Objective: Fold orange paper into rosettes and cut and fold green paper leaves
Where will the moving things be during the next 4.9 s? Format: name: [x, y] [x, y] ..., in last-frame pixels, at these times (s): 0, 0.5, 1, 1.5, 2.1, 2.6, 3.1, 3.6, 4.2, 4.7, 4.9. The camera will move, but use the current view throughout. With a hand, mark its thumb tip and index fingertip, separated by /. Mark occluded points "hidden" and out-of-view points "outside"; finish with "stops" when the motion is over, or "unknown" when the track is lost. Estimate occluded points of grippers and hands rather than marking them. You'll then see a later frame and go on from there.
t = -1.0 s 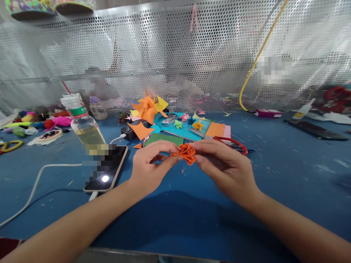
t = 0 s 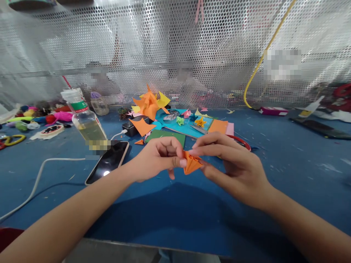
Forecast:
left hand: [190, 163]/[180, 159] [186, 166]/[177, 150] [190, 156]/[185, 157] [193, 165]/[188, 162] [184, 157]/[186, 155] [190, 159]/[192, 155] [189, 157]/[193, 152] [189, 158]/[191, 151] [191, 157]/[189, 148] [189, 155]/[191, 158] [192, 155]/[191, 159]
right hand: [200, 161]/[189, 156] [196, 163]/[182, 159] [197, 156]/[197, 156] [196, 159]/[195, 163] [193, 157]/[194, 162] [195, 155]/[196, 161] [195, 155]/[194, 157] [194, 155]/[194, 158] [193, 154]/[192, 156] [194, 154]/[192, 154] [195, 153]/[193, 157]

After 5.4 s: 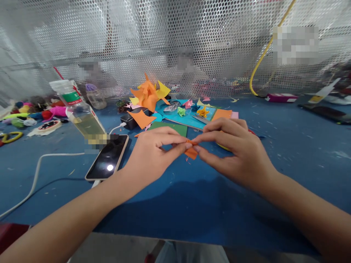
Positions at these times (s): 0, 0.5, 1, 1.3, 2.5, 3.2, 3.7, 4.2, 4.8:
orange paper rosette: [191, 151] [189, 149] [192, 145] [189, 149] [196, 144] [197, 156] [195, 141] [193, 147] [191, 144]
left hand: [191, 145]/[194, 148] [189, 150]/[187, 153] [191, 146]/[184, 146] [191, 150]/[182, 155] [195, 155]/[192, 149] [194, 157]/[190, 153] [191, 151]/[189, 143] [188, 147]/[192, 151] [184, 145]/[187, 135]
right hand: [195, 146]/[194, 144] [194, 149]/[192, 149] [197, 147]/[193, 143] [194, 148]/[194, 153] [206, 144]/[199, 145] [222, 156]/[206, 166] [205, 145]/[199, 132] [202, 147]/[195, 145] [201, 144]/[199, 146]

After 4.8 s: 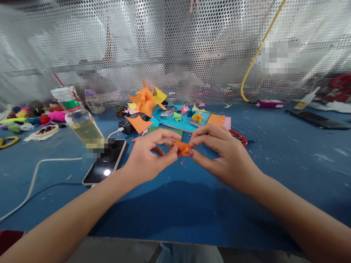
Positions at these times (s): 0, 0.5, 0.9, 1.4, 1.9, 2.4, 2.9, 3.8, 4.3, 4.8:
orange paper rosette: [183, 149] [183, 147] [184, 145] [182, 143] [181, 152] [178, 159] [181, 154] [182, 158] [184, 158] [185, 156]
small folded orange paper petal: [135, 140] [135, 140] [135, 140] [135, 140] [135, 140] [135, 140] [135, 140] [137, 141] [139, 138] [157, 132]
left hand: [177, 150]/[179, 141] [174, 146]/[180, 152] [180, 144]/[181, 143] [176, 147]/[180, 145] [178, 151]/[179, 149] [175, 155]/[176, 143] [175, 154]/[179, 152] [136, 143]/[137, 143] [137, 137]/[138, 138] [156, 136]/[158, 124]
right hand: [191, 148]/[190, 151] [189, 147]/[188, 147] [188, 146]/[188, 143] [183, 149]/[188, 152] [186, 144]/[187, 147] [177, 153]/[180, 157] [180, 149]/[182, 156] [181, 149]/[182, 154] [183, 150]/[183, 155] [184, 147]/[185, 151]

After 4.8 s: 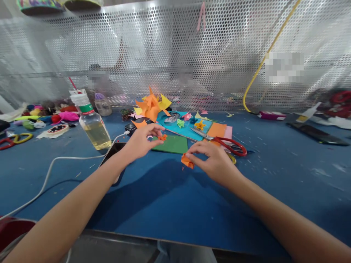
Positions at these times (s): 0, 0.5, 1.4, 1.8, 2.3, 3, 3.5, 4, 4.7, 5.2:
orange paper rosette: [188, 161] [191, 163] [188, 159] [188, 162] [188, 164] [187, 165] [187, 167] [187, 167] [188, 170] [187, 166]
small folded orange paper petal: [162, 137] [184, 156] [180, 153] hidden hidden hidden hidden hidden hidden hidden
left hand: [162, 141]/[164, 130] [187, 159]/[189, 155] [180, 147]/[187, 142] [186, 157]/[186, 143] [190, 156]/[188, 152] [185, 158]/[182, 162] [182, 161]/[179, 167] [184, 161]/[180, 167] [182, 165]/[186, 166] [184, 161]/[186, 161]
right hand: [187, 153]/[188, 157] [190, 153]/[192, 159] [191, 151]/[192, 157] [191, 150]/[192, 157] [188, 152]/[189, 158] [187, 153]/[188, 160] [185, 157]/[185, 164] [186, 159]/[187, 167] [186, 160]/[185, 169] [186, 158]/[190, 166]

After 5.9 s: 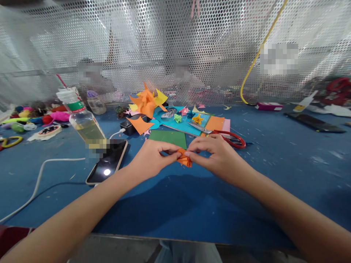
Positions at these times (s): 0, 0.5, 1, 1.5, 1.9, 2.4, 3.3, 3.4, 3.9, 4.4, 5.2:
orange paper rosette: [185, 159] [188, 165] [188, 166] [187, 163] [183, 160] [182, 163] [184, 156] [184, 157] [183, 153] [181, 154] [184, 148]
left hand: [180, 154]/[185, 151] [180, 160]/[186, 158] [183, 159]/[190, 154] [186, 157]/[188, 152] [182, 154]/[182, 150] [182, 158]/[183, 160] [181, 159]/[188, 157] [182, 157]/[187, 159] [183, 158]/[181, 158] [185, 159]/[183, 159] [181, 151]/[178, 148]
right hand: [186, 152]/[190, 161] [187, 157]/[191, 165] [189, 157]/[195, 165] [186, 155]/[191, 164] [188, 156]/[191, 163] [185, 157]/[184, 162] [188, 152]/[189, 157] [188, 153]/[188, 158] [189, 154]/[187, 156] [187, 153]/[181, 152] [199, 133]/[189, 134]

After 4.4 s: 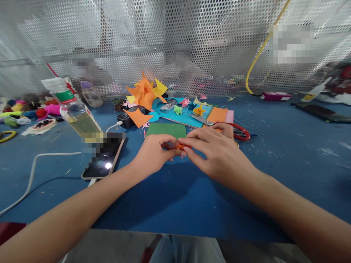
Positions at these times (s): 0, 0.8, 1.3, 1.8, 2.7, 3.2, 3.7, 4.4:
orange paper rosette: [180, 148] [184, 141] [179, 132] [179, 138] [183, 152] [185, 157] stops
left hand: [185, 152]/[183, 152] [181, 144]/[178, 141] [180, 138]/[177, 135] [180, 141]/[178, 140] [183, 151]/[174, 148] [187, 160]/[183, 157] [180, 152]/[186, 148] [183, 153]/[186, 151]
right hand: [187, 146]/[181, 144] [201, 123]/[190, 124] [189, 139]/[187, 136] [188, 145]/[182, 140] [190, 150]/[179, 148] [186, 157]/[186, 159] [186, 155]/[186, 157] [186, 152]/[184, 150]

